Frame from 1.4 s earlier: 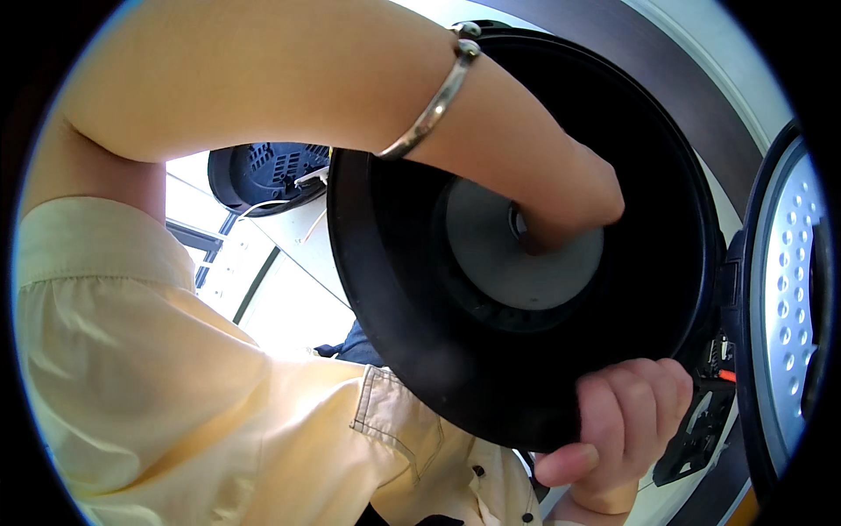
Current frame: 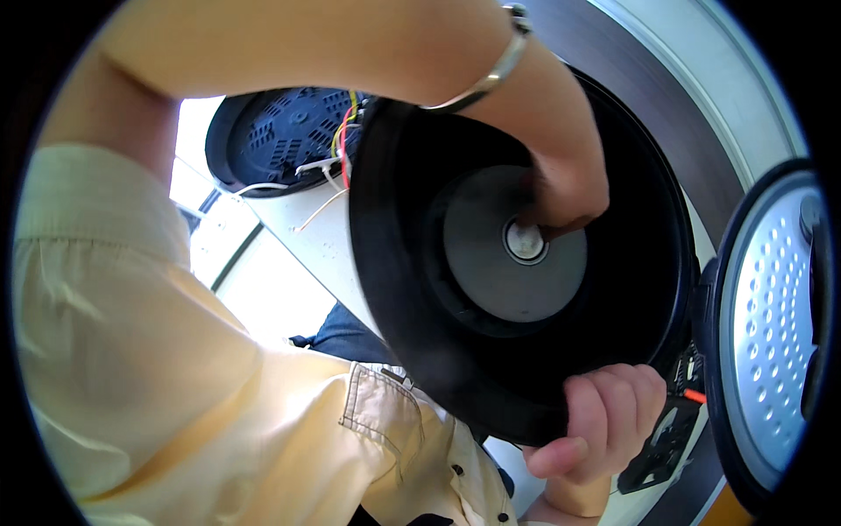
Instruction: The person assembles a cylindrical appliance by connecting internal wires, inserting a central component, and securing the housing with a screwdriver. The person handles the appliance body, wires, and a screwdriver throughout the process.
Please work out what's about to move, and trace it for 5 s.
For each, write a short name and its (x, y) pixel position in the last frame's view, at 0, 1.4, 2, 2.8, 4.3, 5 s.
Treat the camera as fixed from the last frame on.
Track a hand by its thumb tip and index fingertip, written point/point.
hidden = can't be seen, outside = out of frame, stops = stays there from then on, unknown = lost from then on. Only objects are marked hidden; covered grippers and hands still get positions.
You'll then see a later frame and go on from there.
black rice cooker body with hinged lid: (519, 250) (430, 247) (439, 300) (518, 302) (515, 290) (513, 291)
round grey heating plate: (516, 243) (434, 233) (480, 280) (526, 284) (516, 275) (515, 283)
left hand: (532, 233)/(542, 225) (319, 364)/(295, 268) (341, 365)/(295, 302) (457, 443)/(384, 311) (414, 334)/(380, 286) (404, 317)/(362, 268)
right hand: (545, 438)/(567, 387) (588, 420)/(597, 400) (512, 294)/(534, 265) (520, 274)/(550, 274) (476, 303)/(530, 187) (495, 258)/(537, 190)

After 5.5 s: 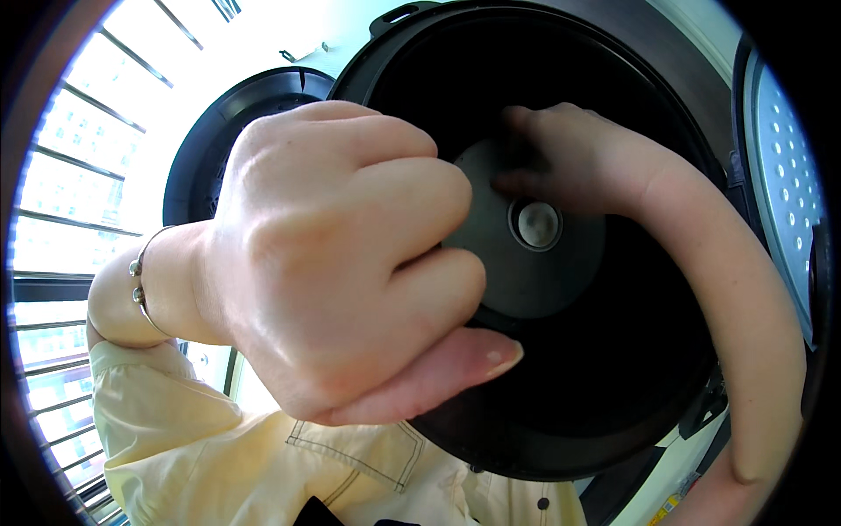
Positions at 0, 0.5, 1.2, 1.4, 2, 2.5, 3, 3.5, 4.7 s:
black rice cooker body with hinged lid: (532, 237) (508, 242) (536, 252) (514, 248) (487, 273) (506, 274) (510, 290) (530, 277) (506, 289)
round grey heating plate: (528, 226) (522, 221) (532, 237) (504, 244) (492, 240) (529, 218) (541, 223) (553, 204) (510, 239)
left hand: (471, 350)/(364, 285) (468, 370)/(373, 287) (519, 219)/(516, 203) (517, 218)/(511, 207) (507, 251)/(510, 218) (565, 228)/(555, 172) (581, 217)/(541, 173) (591, 219)/(556, 178) (550, 250)/(543, 185)
right hand: (506, 173)/(516, 131) (494, 135)/(513, 115) (570, 180)/(559, 172) (598, 215)/(584, 198) (586, 399)/(599, 402) (632, 426)/(643, 414) (653, 434)/(659, 407) (653, 431)/(661, 395) (627, 435)/(642, 388)

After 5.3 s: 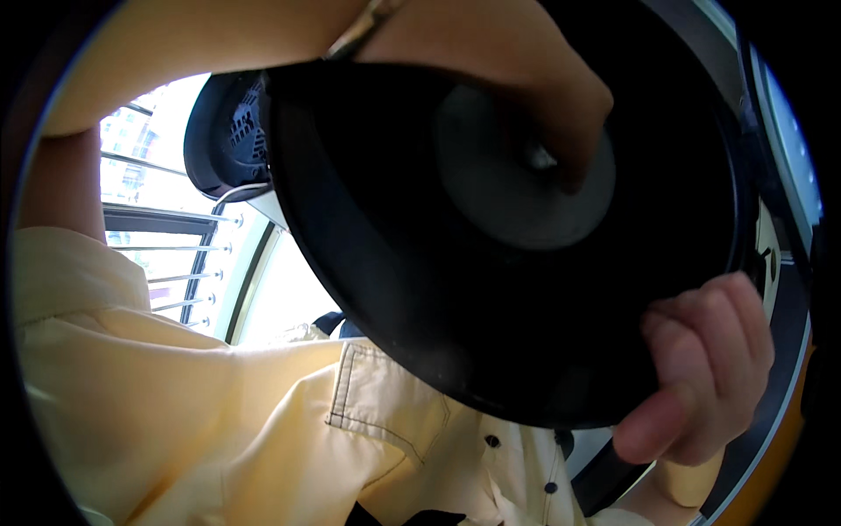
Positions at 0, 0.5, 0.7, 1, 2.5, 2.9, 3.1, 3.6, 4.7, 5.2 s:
black rice cooker body with hinged lid: (513, 197) (286, 37) (237, 19) (182, 7) (624, 225) (625, 230) (632, 235) (627, 229) (607, 233) (613, 236)
round grey heating plate: (528, 164) (383, 62) (329, 38) (257, 16) (593, 207) (596, 210) (601, 212) (594, 208) (585, 207) (587, 205)
left hand: (560, 190)/(540, 149) (381, 56)/(421, 39) (324, 30)/(372, 14) (242, 14)/outside (564, 193)/(587, 159) (587, 209)/(605, 166) (589, 218)/(638, 162) (589, 208)/(623, 163) (601, 187)/(623, 159) (607, 187)/(624, 158)
right hand: (607, 449)/(657, 335) (202, 86)/(423, 108) (136, 55)/(282, 45) unknown

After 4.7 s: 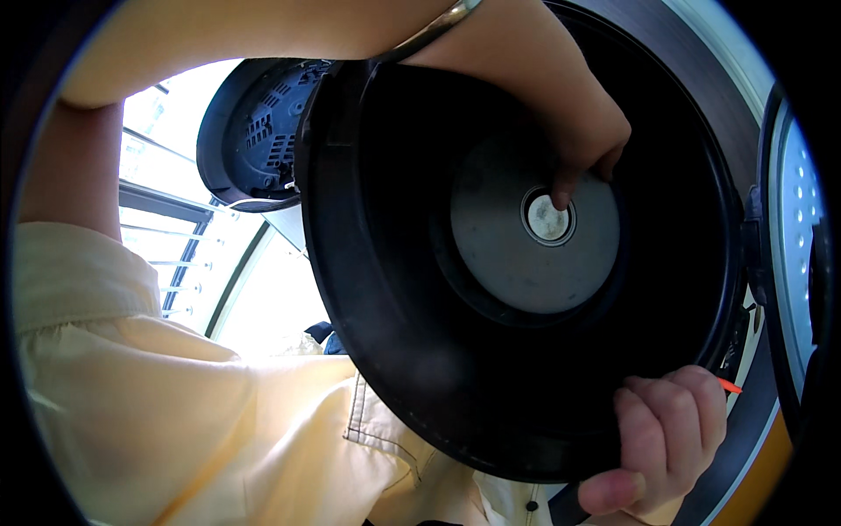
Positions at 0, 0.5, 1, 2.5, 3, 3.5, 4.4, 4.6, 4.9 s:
black rice cooker body with hinged lid: (523, 239) (528, 241) (534, 241) (514, 236) (510, 230) (533, 229) (552, 227) (567, 224) (552, 228)
round grey heating plate: (537, 224) (541, 222) (540, 222) (533, 224) (525, 217) (540, 225) (541, 217) (548, 219) (598, 160)
left hand: (552, 201)/(587, 175) (561, 202)/(589, 174) (570, 199)/(589, 173) (562, 193)/(589, 175) (565, 181)/(591, 164) (566, 183)/(593, 171) (565, 157)/(556, 148) (550, 164)/(548, 157) (557, 146)/(561, 147)
right hand: (608, 467)/(623, 403) (613, 474)/(627, 402) (611, 466)/(629, 399) (617, 446)/(615, 388) (606, 435)/(604, 380) (610, 455)/(616, 396) (627, 462)/(636, 400) (637, 458)/(646, 390) outside/(664, 380)

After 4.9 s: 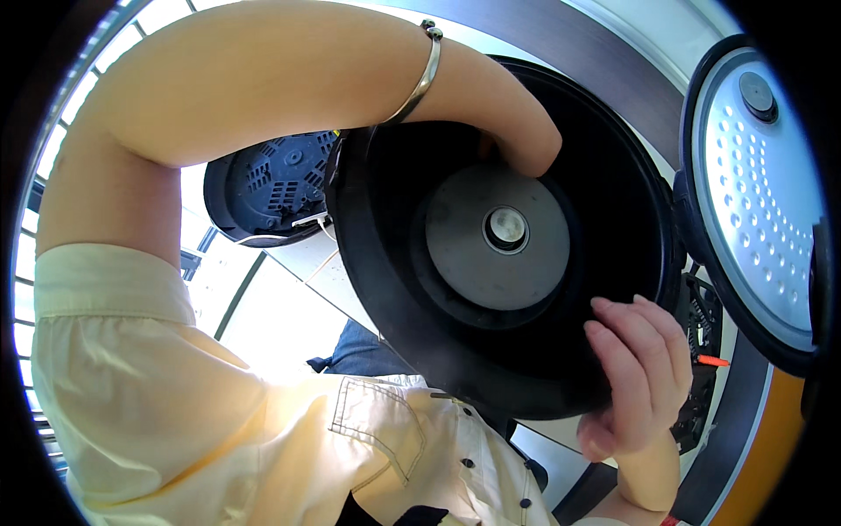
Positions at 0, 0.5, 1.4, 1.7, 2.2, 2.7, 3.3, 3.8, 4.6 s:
black rice cooker body with hinged lid: (502, 239) (522, 260) (528, 430) (510, 228) (526, 182) (558, 200) (571, 196) (562, 212) (562, 212)
black and yellow screwdriver: hidden (586, 387) (609, 325) (623, 305) (687, 347) (701, 320) (712, 328) (736, 344) hidden
left hand: (507, 178)/(513, 178) (604, 148)/(640, 136) (551, 391)/(640, 283) (478, 151)/(534, 79) (427, 198)/(449, 130) (454, 272)/(476, 184) (478, 268)/(486, 171) (544, 317)/(603, 198) (737, 291)/(722, 295)
right hand: (571, 451)/(596, 329) (660, 390)/(667, 364) (611, 343)/(602, 319) (615, 330)/(622, 304) (680, 365)/(710, 359) (695, 333)/(718, 325) (718, 348)/(732, 343) (744, 372)/(753, 366) unknown

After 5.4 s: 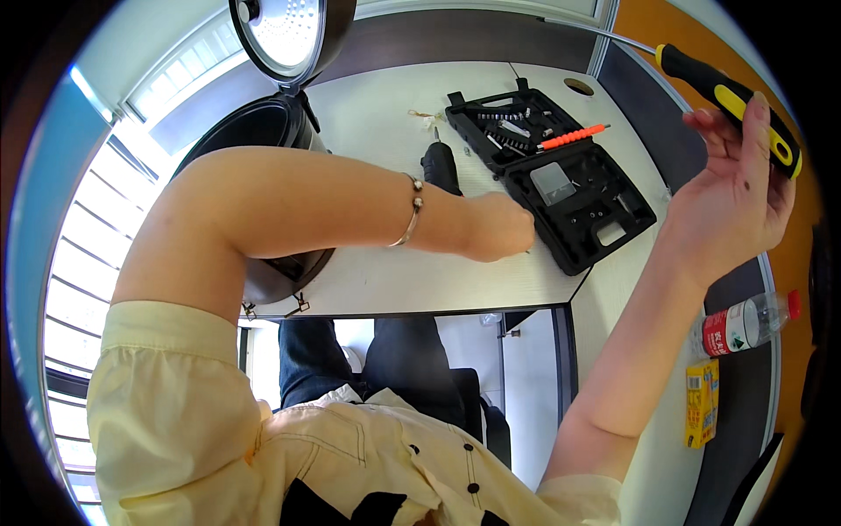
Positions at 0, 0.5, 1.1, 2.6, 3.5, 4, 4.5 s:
black rice cooker body with hinged lid: (263, 197) (263, 197) (263, 197) (253, 206) (243, 231) (257, 207) (265, 192)
black and yellow screwdriver: (696, 79) (713, 83) (676, 90) (219, 127) (212, 142) (238, 114) (231, 109)
left hand: (496, 242)/(500, 235) (529, 143)/(529, 137) (157, 173)/(163, 158) (139, 184)/(173, 198) (140, 189)/(178, 203) (152, 189)/(174, 188) (164, 181)/(175, 195)
right hand: (750, 115)/(746, 111) (772, 138)/(765, 121) (795, 174)/(758, 97) (199, 97)/(209, 99) (198, 119)/(212, 104) (220, 91)/(234, 75) (213, 83)/(222, 72)

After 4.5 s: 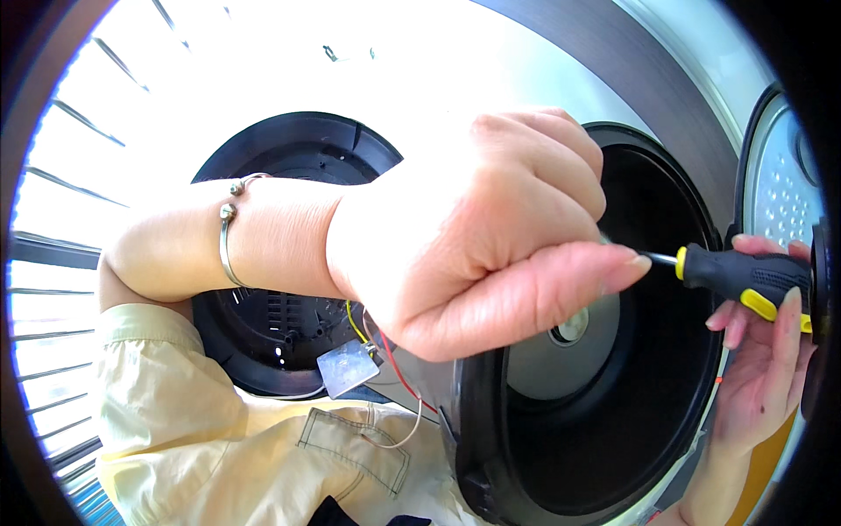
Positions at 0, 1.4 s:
round grey heating plate: (565, 335) (565, 305)
black and yellow screwdriver: (723, 272) (691, 123)
left hand: (582, 285)/(511, 275) (641, 194)/(612, 189)
right hand: (789, 314)/(782, 239) (611, 279)/(573, 219)

